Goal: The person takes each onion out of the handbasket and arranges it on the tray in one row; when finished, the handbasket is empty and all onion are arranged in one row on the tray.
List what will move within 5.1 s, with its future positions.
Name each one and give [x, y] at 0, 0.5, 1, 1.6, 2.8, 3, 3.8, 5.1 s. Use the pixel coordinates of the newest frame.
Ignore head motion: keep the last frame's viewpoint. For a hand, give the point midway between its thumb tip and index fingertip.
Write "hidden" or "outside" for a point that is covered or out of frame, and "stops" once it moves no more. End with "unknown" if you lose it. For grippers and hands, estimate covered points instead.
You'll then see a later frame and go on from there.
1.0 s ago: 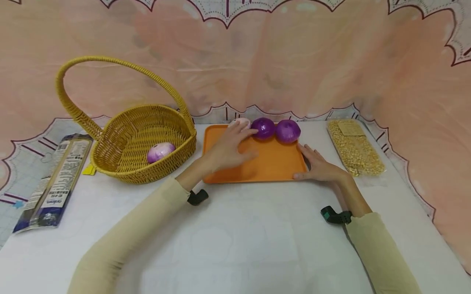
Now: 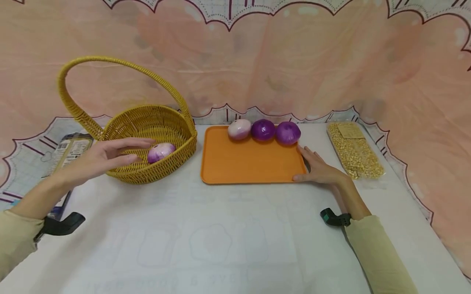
purple and white onion: [161, 153] [161, 153] [161, 153] [161, 153] [149, 140] [144, 138] [210, 156] [219, 132]
left hand: [140, 152] [153, 143] [161, 142] [165, 146] [151, 133] [142, 129] [211, 151] [220, 129]

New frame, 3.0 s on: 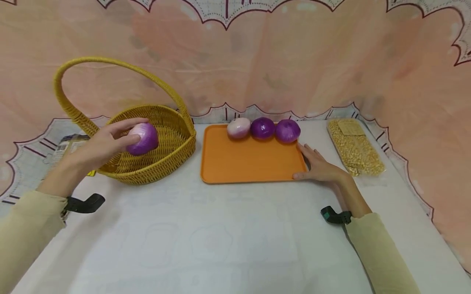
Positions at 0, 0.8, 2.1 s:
purple and white onion: [142, 138] [209, 155] [218, 131]
left hand: [141, 129] [210, 150] [219, 128]

